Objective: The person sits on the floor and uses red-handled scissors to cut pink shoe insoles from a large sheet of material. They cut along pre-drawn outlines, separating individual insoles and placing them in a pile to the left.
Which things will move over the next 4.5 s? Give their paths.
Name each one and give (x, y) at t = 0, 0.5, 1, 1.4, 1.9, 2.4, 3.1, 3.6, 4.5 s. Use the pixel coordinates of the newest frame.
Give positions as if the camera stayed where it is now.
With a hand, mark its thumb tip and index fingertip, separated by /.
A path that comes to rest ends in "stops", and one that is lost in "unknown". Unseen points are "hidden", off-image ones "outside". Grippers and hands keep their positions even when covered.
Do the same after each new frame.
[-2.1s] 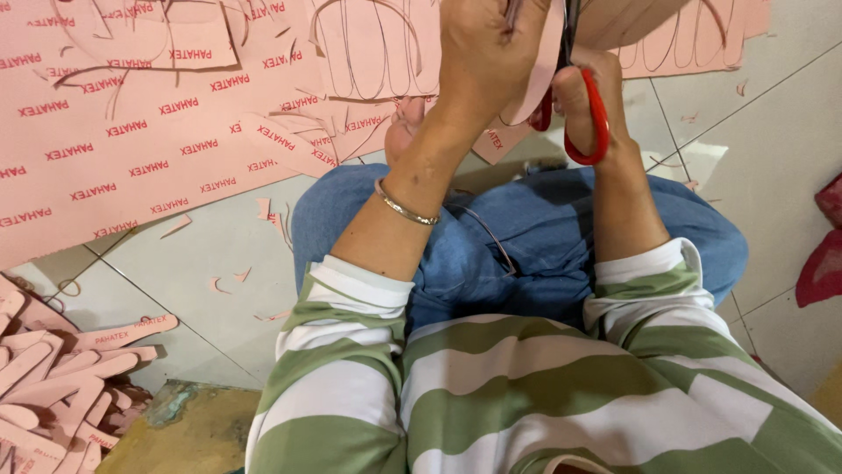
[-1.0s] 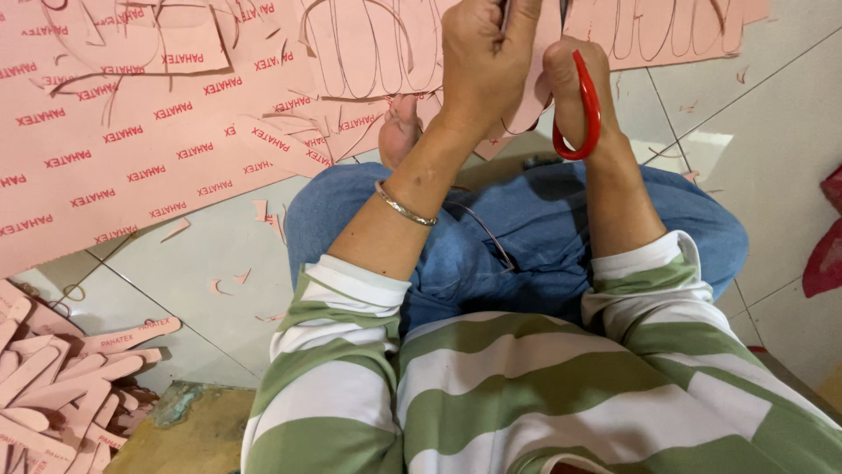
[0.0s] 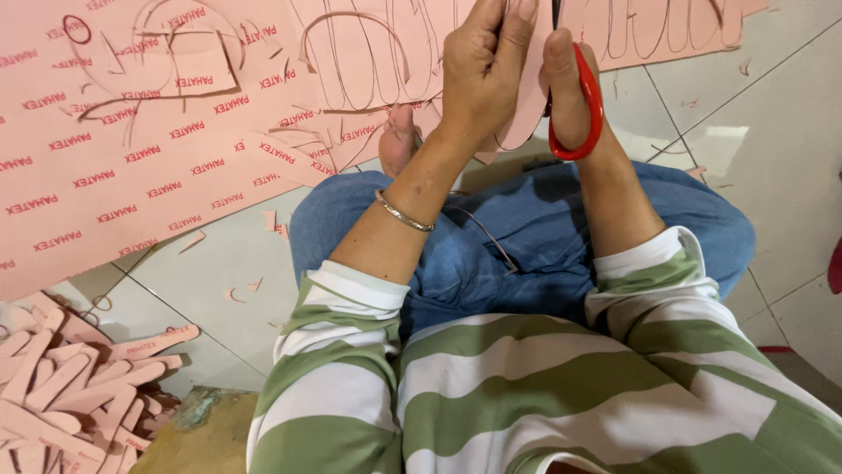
red-handled scissors: (566, 72) (533, 80) (530, 80) (529, 80) (519, 87) (536, 80) (525, 86) (526, 95) (539, 83)
pink insole cutout: (533, 66) (498, 72) (493, 71) (488, 75) (484, 79) (497, 83) (487, 89) (490, 97) (502, 95)
pink insole material sheet: (581, 20) (547, 27) (542, 30) (542, 33) (535, 38) (549, 35) (540, 40) (538, 45) (547, 38)
left hand: (524, 7)/(529, 15) outside outside/(468, 5) outside/(461, 20) outside/(461, 2) outside/(484, 10) outside/(447, 33) outside/(454, 40) outside/(480, 24)
right hand: (568, 43)/(548, 99) (517, 64)/(527, 102) (521, 58)/(527, 102) (518, 62)/(525, 109) (506, 71)/(516, 114) (523, 56)/(523, 105) (504, 75)/(519, 109) (511, 79)/(512, 117) (524, 65)/(522, 108)

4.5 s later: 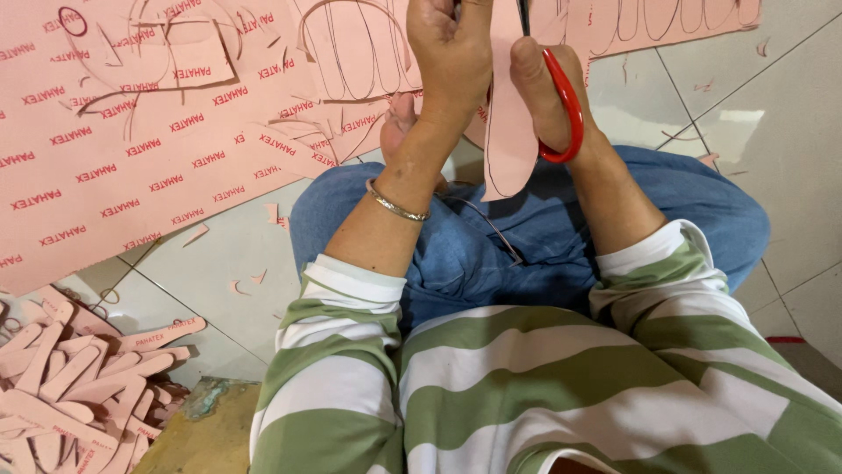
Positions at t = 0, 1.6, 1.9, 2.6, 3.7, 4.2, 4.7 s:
red-handled scissors: (545, 68) (722, 36) (635, 27) (568, 71) (604, 33) (596, 30) (596, 37)
pink insole cutout: (507, 82) (580, 39) (500, 18) (524, 17) (533, 12) outside (522, 3)
pink insole material sheet: (553, 21) hidden (489, 57) stops
left hand: outside/(483, 8) (537, 50)/(548, 39) outside outside outside outside unknown
right hand: (528, 50)/(527, 95) outside outside/(595, 0) (520, 57)/(523, 61) (565, 39)/(553, 13) (550, 45)/(556, 26) (549, 52)/(546, 28)

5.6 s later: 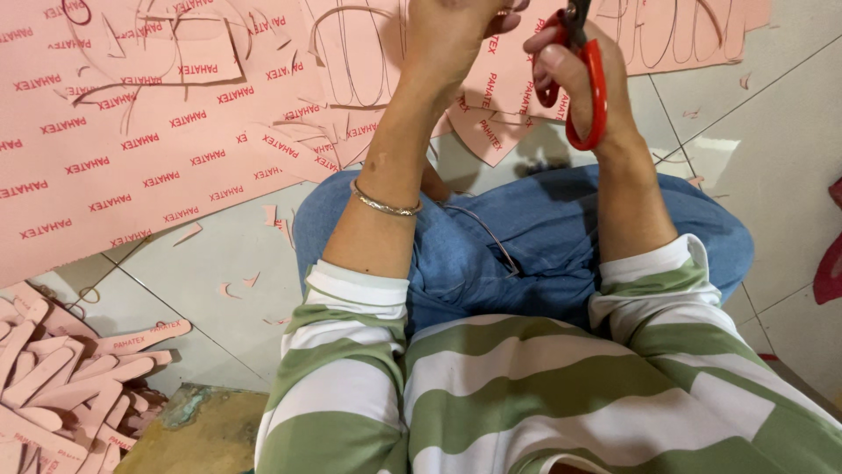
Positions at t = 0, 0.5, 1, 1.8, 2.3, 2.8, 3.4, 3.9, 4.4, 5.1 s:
red-handled scissors: (579, 59) (603, 58) (559, 66) (559, 70) (560, 70) (569, 70) (600, 61) (567, 71) (562, 94) (555, 105)
pink insole cutout: (531, 18) (533, 13) hidden hidden hidden hidden (524, 24) (509, 54) (523, 66) (510, 67)
left hand: outside (542, 15)/(536, 13) unknown
right hand: (551, 52)/(538, 48) (564, 53)/(564, 42) (544, 70)/(520, 59) (566, 69)/(522, 76) (567, 62)/(532, 89) (563, 62)/(551, 105) (564, 71)/(563, 82) (540, 79)/(539, 68) (512, 86)/(512, 88) (506, 106)/(515, 109)

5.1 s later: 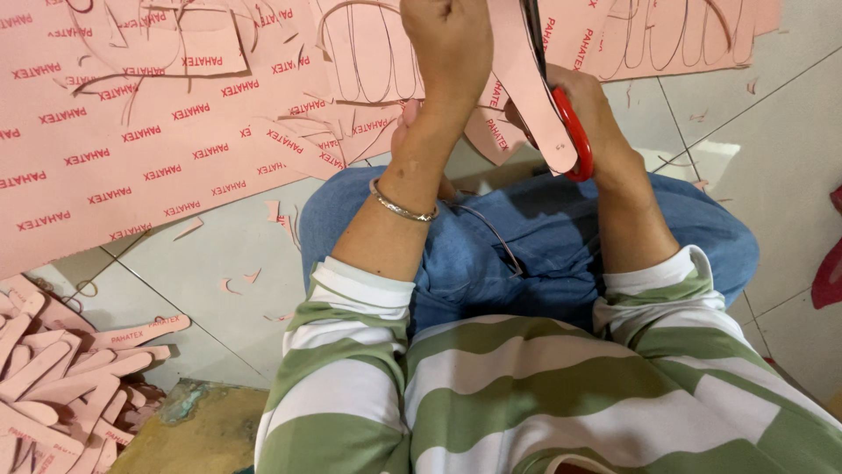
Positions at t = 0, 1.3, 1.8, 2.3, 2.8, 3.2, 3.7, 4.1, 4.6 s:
red-handled scissors: (563, 105) (574, 103) (574, 102) (579, 98) (583, 86) (593, 79) (589, 80) (582, 77) (600, 66)
pink insole cutout: (518, 66) (542, 79) (544, 81) (548, 91) (551, 101) (553, 106) (548, 104) (543, 99) (546, 96)
left hand: outside/(455, 17) outside/(501, 4) outside/(513, 9) outside/(531, 6) outside/(553, 0) (557, 5)/(563, 14) (556, 3)/(560, 12) outside/(554, 14) (568, 11)/(577, 4)
right hand: (514, 106)/(522, 109) (532, 87)/(525, 101) (529, 85)/(526, 90) (535, 80)/(537, 91) (548, 60)/(550, 67) (562, 53)/(562, 64) (552, 57)/(551, 80) (550, 58)/(550, 75) (566, 54)/(562, 74)

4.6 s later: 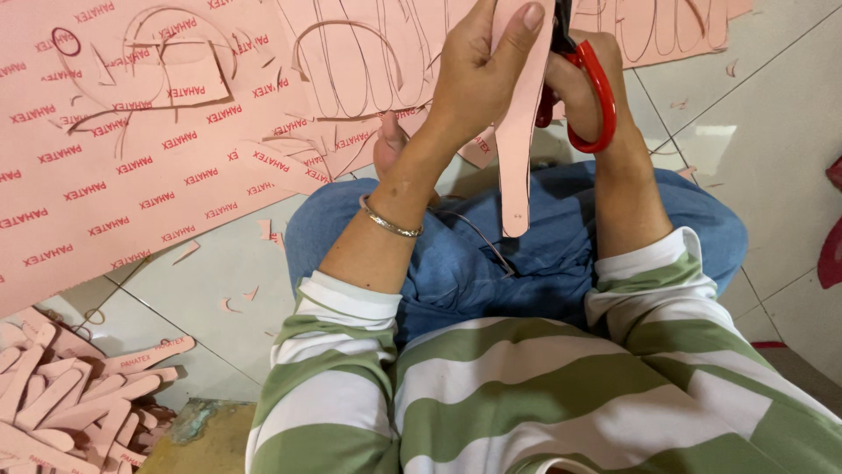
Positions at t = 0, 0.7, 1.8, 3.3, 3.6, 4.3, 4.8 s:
red-handled scissors: (574, 63) (559, 59) (559, 62) (577, 62) (586, 47) (507, 82) (509, 87)
pink insole cutout: (521, 97) (485, 76) (495, 92) (485, 33) (511, 18) (427, 9) outside
left hand: (531, 13)/(542, 5) outside/(505, 4) (511, 1)/(524, 14) unknown
right hand: (538, 54)/(538, 73) (540, 59)/(525, 62) (559, 65)/(540, 79) (546, 85)/(552, 84) (545, 60)/(553, 57) (498, 102)/(527, 95) (505, 93)/(526, 92)

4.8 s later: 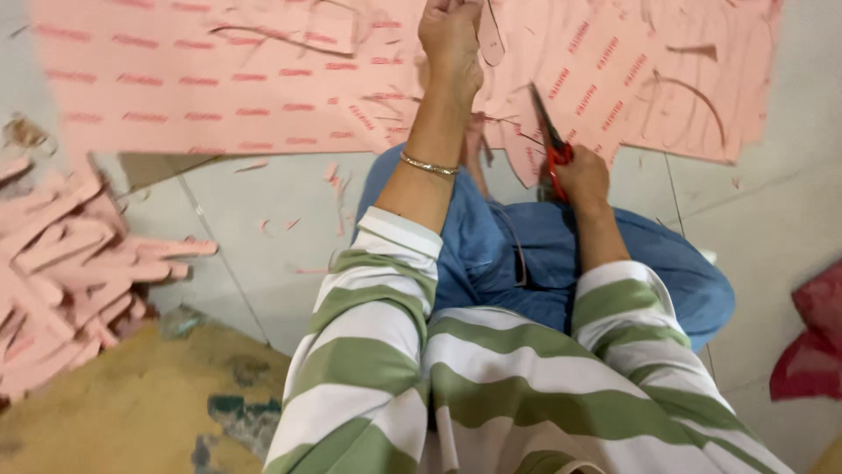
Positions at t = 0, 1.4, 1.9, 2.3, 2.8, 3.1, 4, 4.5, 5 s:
red-handled scissors: (553, 147) (596, 142) (639, 116) (654, 180) (659, 241) (681, 240) (667, 254) (583, 280) (575, 282)
pink insole cutout: (489, 29) (205, 160) (342, 107) (527, 212) (496, 232) (507, 254) (561, 244) (522, 293) (527, 293)
left hand: outside (162, 158)/(153, 158) (373, 108)/(377, 105) (555, 234)/(552, 216) (517, 241)/(504, 235) (531, 262)/(517, 258) (573, 242)/(564, 246) (555, 227)/(548, 229) (558, 228)/(550, 236)
right hand: (549, 150)/(565, 157) (576, 155)/(596, 151) (613, 119)/(611, 121) (621, 177)/(621, 187) (621, 237)/(613, 229) (631, 234)/(629, 226) (611, 257)/(616, 240) (577, 327)/(554, 270) (570, 320)/(543, 265)

